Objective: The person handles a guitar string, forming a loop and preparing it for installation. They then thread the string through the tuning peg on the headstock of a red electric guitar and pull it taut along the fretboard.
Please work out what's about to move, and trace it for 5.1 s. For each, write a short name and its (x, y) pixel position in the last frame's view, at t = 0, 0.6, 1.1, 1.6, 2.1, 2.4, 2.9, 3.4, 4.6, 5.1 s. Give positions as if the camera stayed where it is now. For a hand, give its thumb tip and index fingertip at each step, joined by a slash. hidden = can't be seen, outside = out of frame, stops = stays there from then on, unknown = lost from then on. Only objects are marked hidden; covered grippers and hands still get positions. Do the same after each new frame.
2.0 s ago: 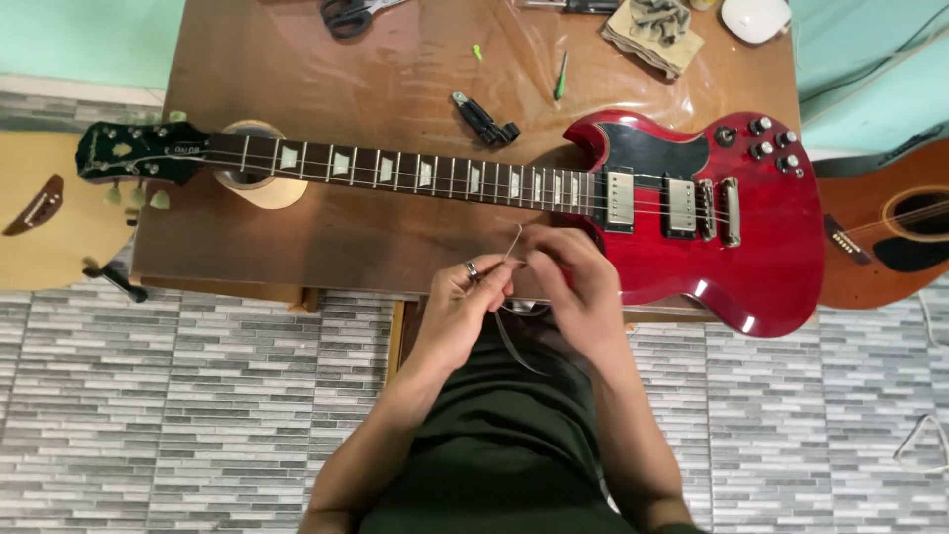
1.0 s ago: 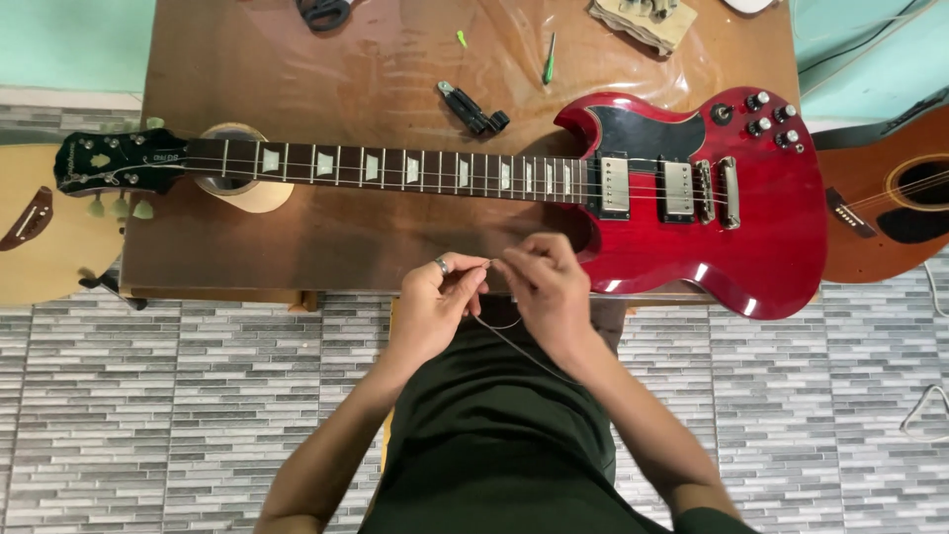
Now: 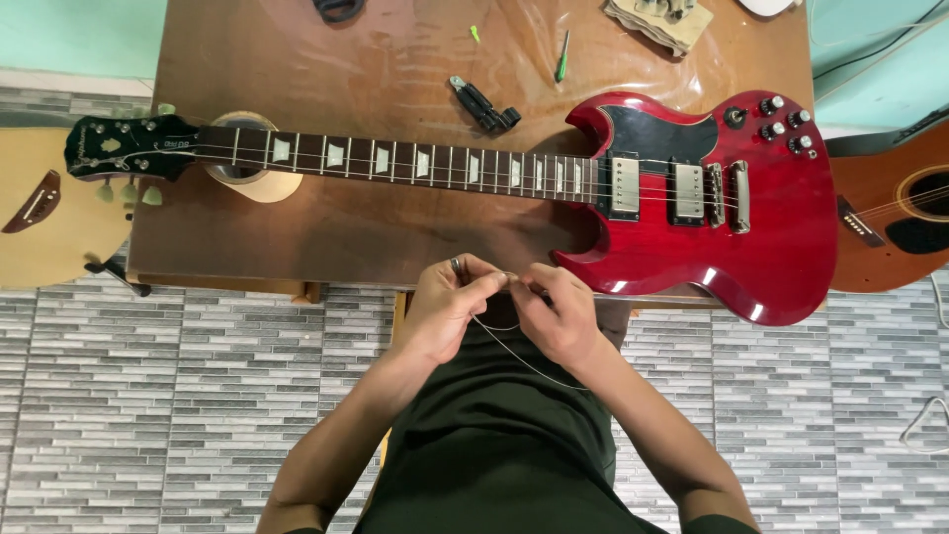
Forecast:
coiled metal guitar string: (501, 307) (501, 306) (512, 299) (514, 298) (519, 302) (520, 296) (515, 290) (517, 289) (493, 271) (493, 244)
left hand: (506, 277)/(505, 274) (499, 277)/(505, 282) (504, 277)/(512, 294) (508, 283)/(511, 291) (512, 276)/(518, 275) (511, 276)/(514, 271) (503, 269)/(508, 263) (512, 270)/(513, 281) (454, 232)/(460, 263) (479, 240)/(510, 240)
right hand: (521, 278)/(514, 286) (518, 286)/(524, 284) (528, 277)/(528, 269) (523, 270)/(524, 277) (533, 269)/(531, 282) (540, 276)/(539, 279) (532, 284)/(532, 291) (531, 261)/(527, 258) (534, 317)/(515, 305) (488, 302)/(492, 252)

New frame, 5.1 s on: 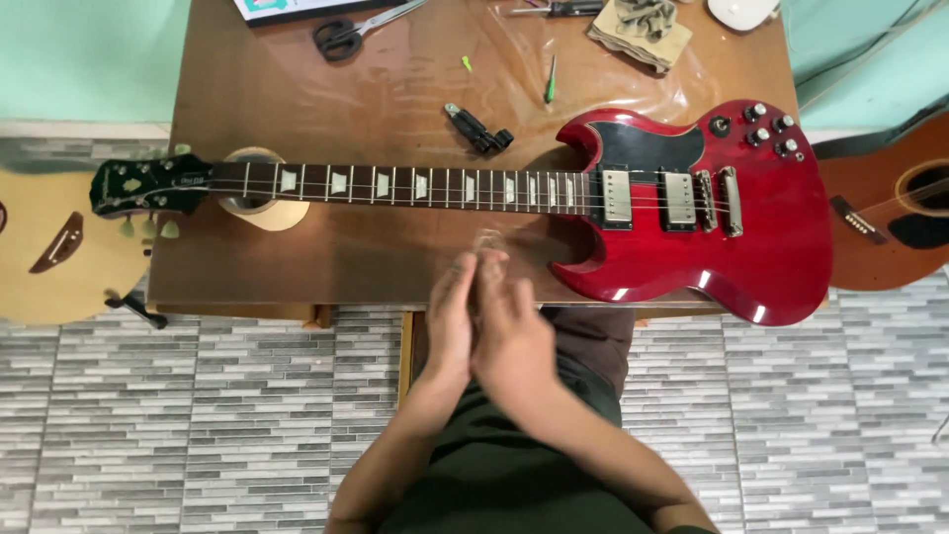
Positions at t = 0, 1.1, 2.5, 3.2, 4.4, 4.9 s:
coiled metal guitar string: (488, 255) (489, 273) (506, 300) (478, 303) (489, 282) (495, 286)
left hand: (474, 252)/(505, 251) (451, 252)/(472, 265) (475, 272)/(481, 301) (462, 267)/(472, 288) (451, 274)/(459, 299) (479, 265)/(491, 255)
right hand: (487, 312)/(487, 263) (517, 282)/(533, 231) (510, 264)/(504, 260) (473, 247)/(480, 254) (507, 281)/(509, 267) (526, 283)/(520, 270)

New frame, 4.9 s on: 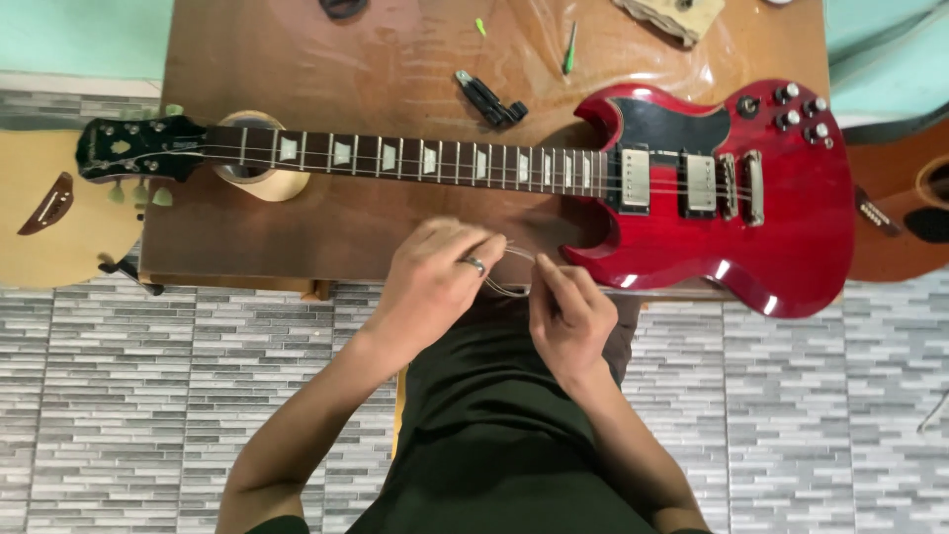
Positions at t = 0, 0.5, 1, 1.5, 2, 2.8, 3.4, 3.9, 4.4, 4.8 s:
coiled metal guitar string: (510, 273) (500, 286) (505, 298) (506, 292) (496, 310) (501, 320) (499, 310) (490, 323) (498, 316) (503, 319)
left hand: (495, 250)/(507, 240) (476, 259)/(485, 257) (477, 293)/(501, 270) (486, 290)/(471, 237) (492, 284)/(503, 281) (480, 271)/(505, 294) (478, 286)/(492, 262) (479, 296)/(495, 291) (486, 286)/(495, 269) (483, 294)/(501, 278)
right hand: (542, 270)/(537, 257) (536, 276)/(531, 267) (546, 285)/(540, 276) (542, 279)/(535, 275) (511, 276)/(497, 267) (515, 288)/(507, 287) (514, 288)/(507, 282) (507, 286)/(496, 278) (516, 282)/(517, 284) (516, 284)/(506, 282)

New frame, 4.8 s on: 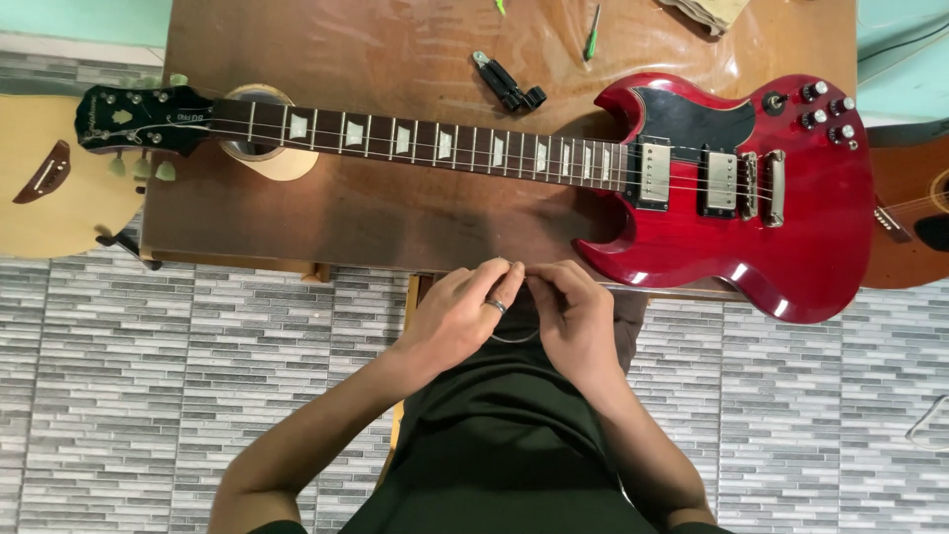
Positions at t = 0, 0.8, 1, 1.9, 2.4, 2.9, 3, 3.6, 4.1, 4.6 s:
coiled metal guitar string: (517, 311) (529, 302) (528, 307) (529, 294) (522, 313) (511, 326) (514, 320) (506, 333) (506, 320) (499, 313)
left hand: (498, 284)/(517, 269) (506, 283)/(522, 269) (519, 277)/(525, 270) (518, 279)/(526, 265) (516, 290)/(527, 289) (513, 281)/(525, 289) (508, 258)/(531, 287) (512, 392)/(504, 295) (477, 317)/(498, 330) (467, 302)/(487, 319)
right hand: (532, 276)/(522, 273) (561, 275)/(550, 273) (555, 279)/(542, 273) (546, 279)/(534, 275) (532, 287)/(530, 284) (526, 293)/(518, 277) (540, 287)/(534, 277) (539, 311)/(527, 312) (540, 317)/(527, 317) (539, 301)/(532, 280)

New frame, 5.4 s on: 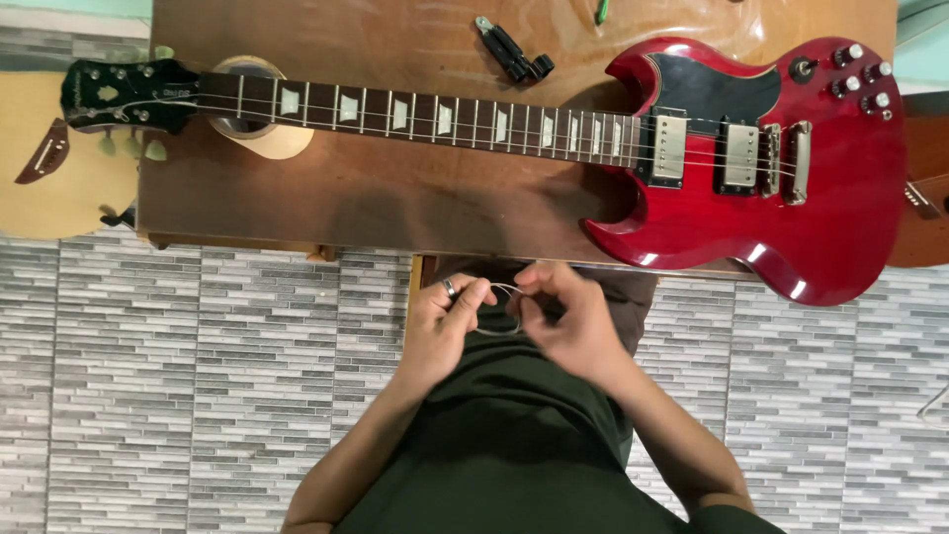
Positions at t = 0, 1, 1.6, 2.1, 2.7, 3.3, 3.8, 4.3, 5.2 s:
coiled metal guitar string: (498, 309) (506, 291) (500, 292) (506, 271) (516, 295) (505, 274) (501, 278) stops
left hand: (485, 283)/(496, 300) (477, 276)/(500, 295) (462, 270)/(486, 290) (476, 265)/(501, 284) (479, 273)/(500, 297) (475, 275)/(503, 295) (468, 270)/(485, 303) (489, 268)/(499, 307) (482, 256)/(495, 293)
right hand: (522, 309)/(514, 284) (534, 267)/(556, 272) (528, 290)/(523, 269) (521, 253)/(544, 237) (542, 268)/(530, 299) (521, 255)/(533, 247) (518, 269)/(526, 250) (523, 267)/(515, 259) (519, 269)/(521, 273)

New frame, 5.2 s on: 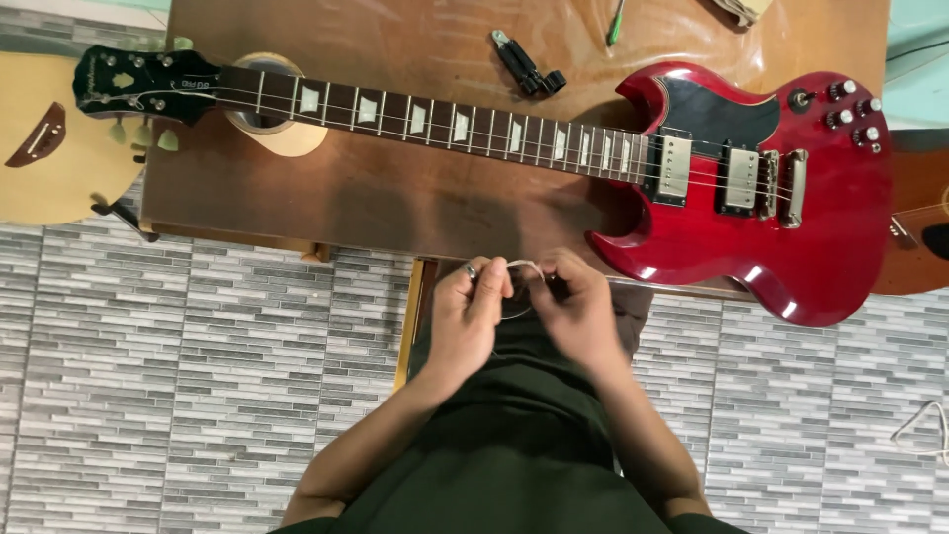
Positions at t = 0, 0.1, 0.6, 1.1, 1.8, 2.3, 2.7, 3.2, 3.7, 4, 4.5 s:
coiled metal guitar string: (517, 289) (522, 297) (522, 276) (529, 278) (537, 284) (536, 289) (537, 305) (545, 301) (561, 301) (562, 307) (562, 312)
left hand: (497, 261)/(508, 298) (498, 261)/(506, 302) (483, 247)/(499, 284) (504, 259)/(520, 296) (503, 254)/(516, 293) (523, 260)/(533, 257) (527, 278)/(536, 291) (525, 276)/(540, 274) (546, 281)/(548, 268) (538, 275)/(546, 302) (561, 283)/(562, 283)
right hand: (529, 276)/(531, 280) (535, 319)/(534, 313) (616, 271)/(591, 266) (559, 251)/(559, 235) (583, 251)/(551, 263) (552, 276)/(552, 262) (568, 285)/(561, 294) (589, 266)/(581, 288) (611, 287)/(594, 301) (619, 280)/(595, 297) (592, 269)/(578, 283)

